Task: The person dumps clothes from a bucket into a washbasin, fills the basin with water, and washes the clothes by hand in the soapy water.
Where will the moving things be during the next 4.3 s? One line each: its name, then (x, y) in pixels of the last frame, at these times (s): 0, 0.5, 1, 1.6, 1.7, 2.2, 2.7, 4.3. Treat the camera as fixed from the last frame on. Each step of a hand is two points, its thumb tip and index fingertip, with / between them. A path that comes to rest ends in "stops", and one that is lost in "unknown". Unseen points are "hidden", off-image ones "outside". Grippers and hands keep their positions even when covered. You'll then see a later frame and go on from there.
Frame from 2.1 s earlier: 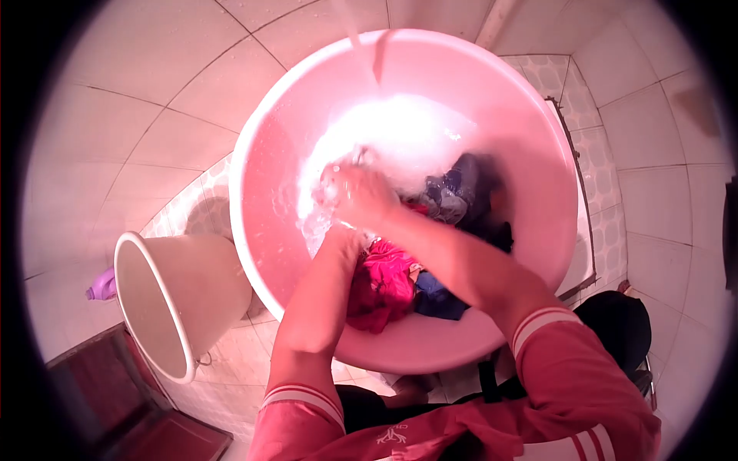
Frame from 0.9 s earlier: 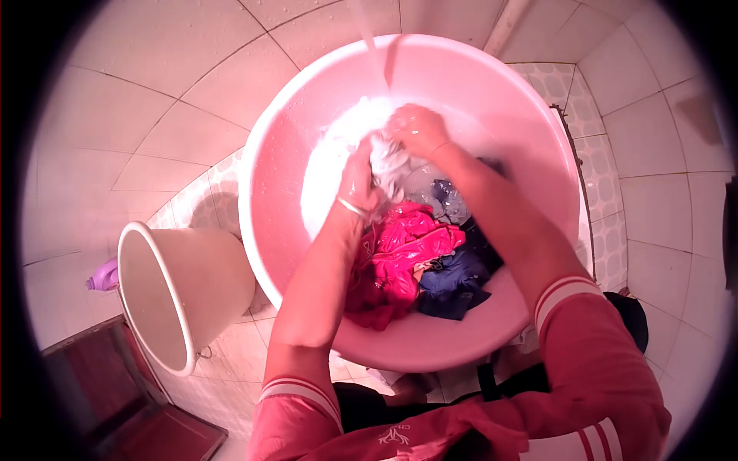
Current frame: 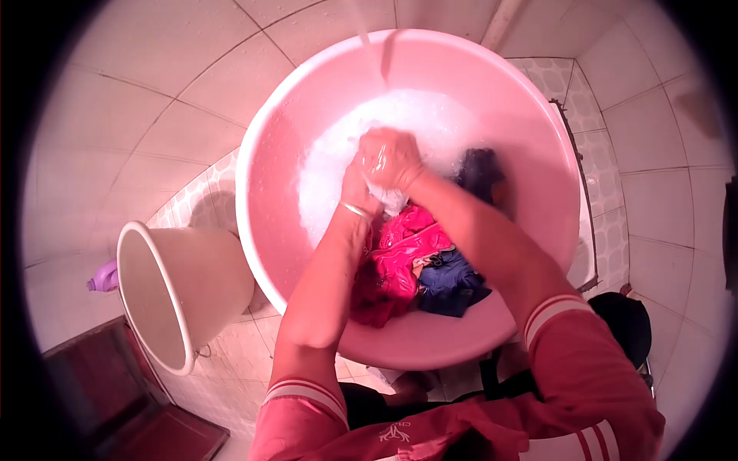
white garment: (387, 192) (386, 179) (372, 179) (372, 141) (358, 140) (331, 180) (380, 163) (348, 199)
bright pink garment: (398, 256) (398, 256) (398, 256) (391, 276) (388, 264) stops
left hand: (363, 144)/(384, 140) (362, 190)/(354, 190) (359, 159)/(375, 151) (398, 236)/(396, 235) (350, 166)/(366, 169) (334, 173)/(344, 164) (355, 179)/(366, 181) (367, 173)/(361, 163)
right hand: (359, 156)/(366, 154) (418, 151)/(422, 146) (369, 149)/(369, 141) (419, 154)/(422, 142) (380, 137)/(388, 127) (324, 184)/(332, 178) (396, 157)/(396, 149) (332, 170)/(343, 165)

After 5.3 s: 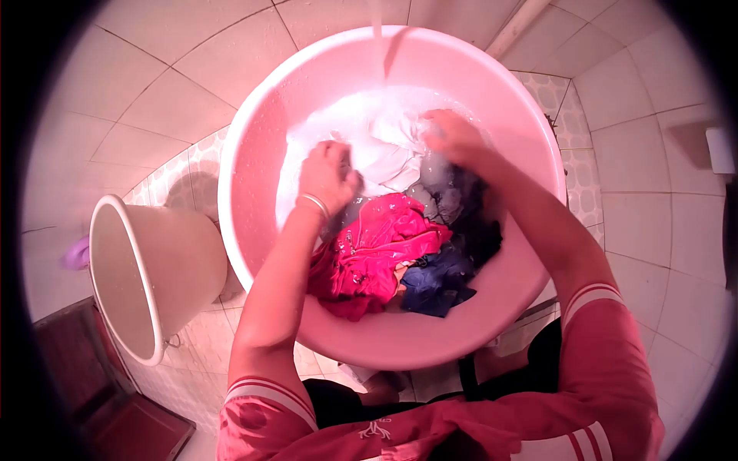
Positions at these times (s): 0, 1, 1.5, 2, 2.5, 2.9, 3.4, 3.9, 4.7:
white garment: (386, 150) (351, 167) (373, 167) (338, 157) (379, 136) (373, 165) (387, 160) (370, 144) (336, 153)
left hand: (354, 176)/(344, 154) (285, 170)/(291, 175) (353, 173)/(333, 157) (328, 150)/(359, 138) (346, 125)/(366, 127) (353, 147)/(365, 148) (363, 122)/(391, 125) (341, 152)/(338, 151) (316, 121)/(351, 116)
right hand: (425, 139)/(428, 130) (431, 160)/(427, 147) (402, 171)/(407, 145) (340, 205)/(336, 188) (415, 118)/(428, 101) (394, 134)/(395, 125) (390, 112)/(400, 113) (396, 100)/(401, 91) (337, 170)/(345, 155)

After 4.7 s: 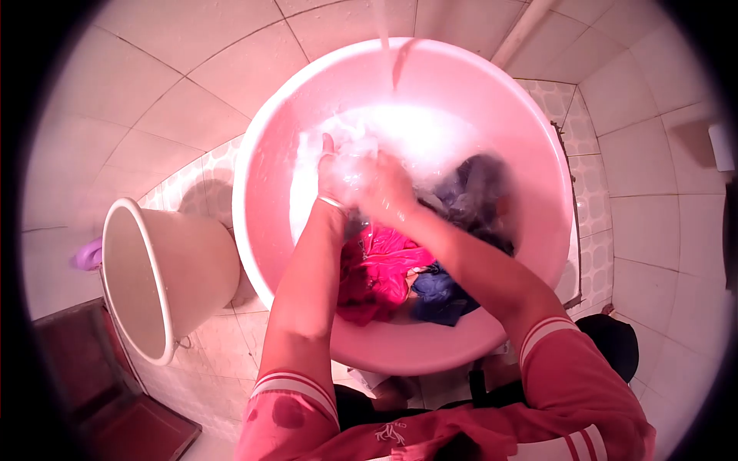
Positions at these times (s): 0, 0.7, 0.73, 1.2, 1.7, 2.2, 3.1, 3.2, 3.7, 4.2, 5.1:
white garment: (352, 167) (366, 181) (367, 185) (337, 190) (392, 128) (394, 129) (345, 175) (349, 177) (370, 171) (432, 182) (375, 212)
bright pink garment: (378, 267) (378, 267) (378, 267) (378, 267) (378, 267) (395, 278) stops
left hand: (333, 137)/(365, 133) (360, 179)/(350, 169) (361, 185)/(351, 174) (339, 153)/(370, 160) (372, 149)/(374, 144) (422, 253)/(402, 251) (331, 166)/(348, 166) (339, 161)/(359, 159) (354, 148)/(367, 148) (406, 196)/(407, 188) (346, 194)/(343, 190)
right hand: (353, 182)/(359, 168) (396, 171)/(397, 156) (392, 179)/(393, 165) (335, 205)/(342, 180) (430, 131)/(446, 109) (413, 151)/(423, 135) (352, 179)/(351, 175) (333, 189)/(337, 188) (375, 155)/(380, 145) (442, 115)/(465, 107) (392, 183)/(397, 173)

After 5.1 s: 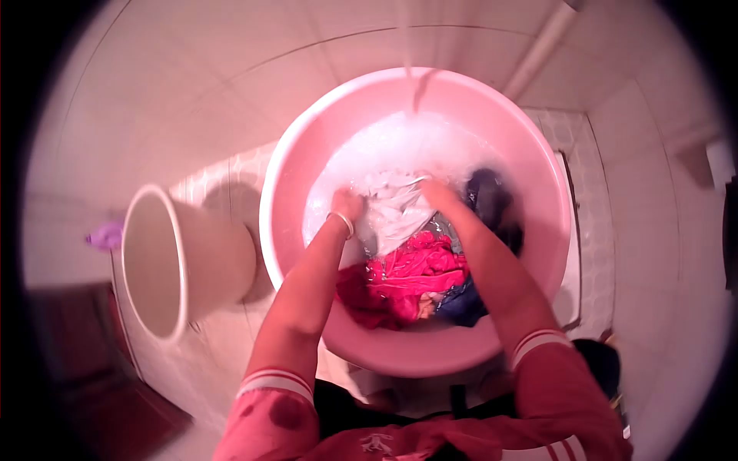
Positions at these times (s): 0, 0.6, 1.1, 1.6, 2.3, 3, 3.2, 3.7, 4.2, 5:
white garment: (392, 207) (400, 221) (400, 192) (413, 146) (417, 117) (384, 172) (398, 183) (470, 173) (487, 189) (483, 200)
left hand: (368, 190)/(366, 187) (388, 189)/(403, 190) (385, 170)/(408, 177) (397, 127)/(409, 126) (422, 189)/(424, 192) (368, 152)/(402, 163) (381, 150)/(407, 153) (474, 165)/(488, 165) (483, 180)/(487, 186) (487, 215)/(504, 209)
right hand: (409, 183)/(414, 175) (400, 191)/(409, 183) (409, 181)/(407, 178) (424, 130)/(430, 127) (439, 93)/(425, 96) (400, 186)/(395, 173) (416, 187)/(403, 174) (476, 134)/(447, 142) (486, 156)/(478, 149) (504, 152)/(471, 142)

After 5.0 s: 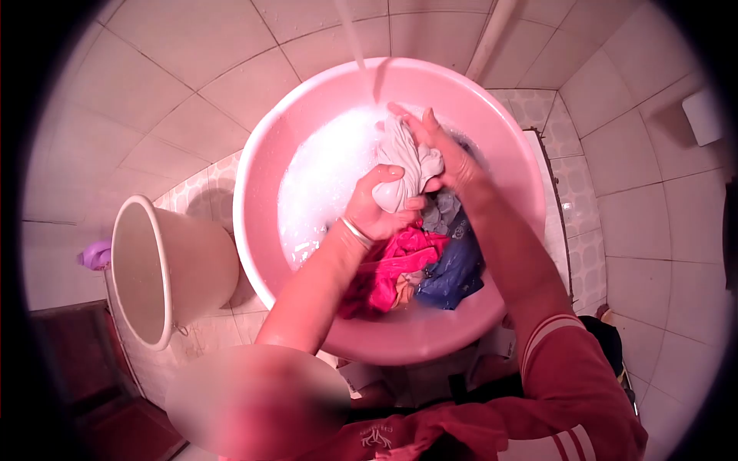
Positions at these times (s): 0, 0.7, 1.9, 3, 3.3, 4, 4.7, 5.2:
white garment: (404, 164) (416, 159) (287, 165) hidden hidden hidden hidden hidden
bright pink garment: (394, 265) (394, 265) (394, 265) (302, 246) (281, 191) (373, 134) (355, 186) (380, 178)
left hand: (403, 174)/(429, 170) (404, 154)/(435, 153) (288, 194)/(282, 185) (245, 202)/(257, 202) (169, 74)/(190, 82) (370, 181)/(356, 181) (327, 176)/(347, 168) (340, 186)/(328, 188)
right hand: (417, 114)/(390, 113) (456, 116)/(409, 125) (394, 138)/(390, 135) (422, 248)/(429, 247) (379, 227)/(378, 201) (415, 150)/(420, 141) (306, 216)/(317, 200) (377, 150)/(387, 134)

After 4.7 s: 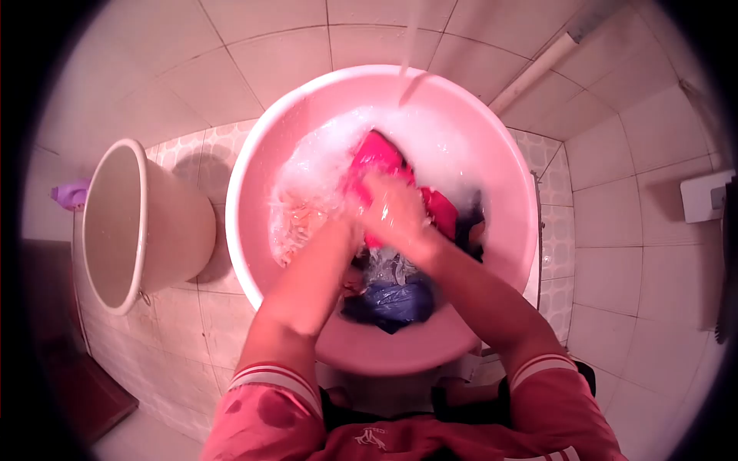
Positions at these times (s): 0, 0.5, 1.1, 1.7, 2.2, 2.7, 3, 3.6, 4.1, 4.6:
bright pink garment: (383, 179) (402, 177) (392, 185) (394, 177) (401, 174) (408, 154) (417, 168) (426, 162) (392, 214) (376, 223)
left hand: (371, 160)/(391, 159) (368, 175)/(351, 174) (383, 144)/(392, 148) (357, 148)/(374, 149) (399, 153)/(372, 126) (383, 165)/(364, 161) (379, 135)/(384, 134) (413, 109)/(422, 121) (383, 191)/(373, 180) (360, 202)/(347, 173)
right hand: (353, 196)/(366, 182) (417, 148)/(427, 136) (388, 151)/(392, 155) (358, 167)/(359, 166) (431, 163)/(438, 151) (443, 178)/(445, 168) (470, 141)/(460, 140) (454, 114)/(464, 116) (427, 191)/(427, 187) (414, 219)/(413, 225)

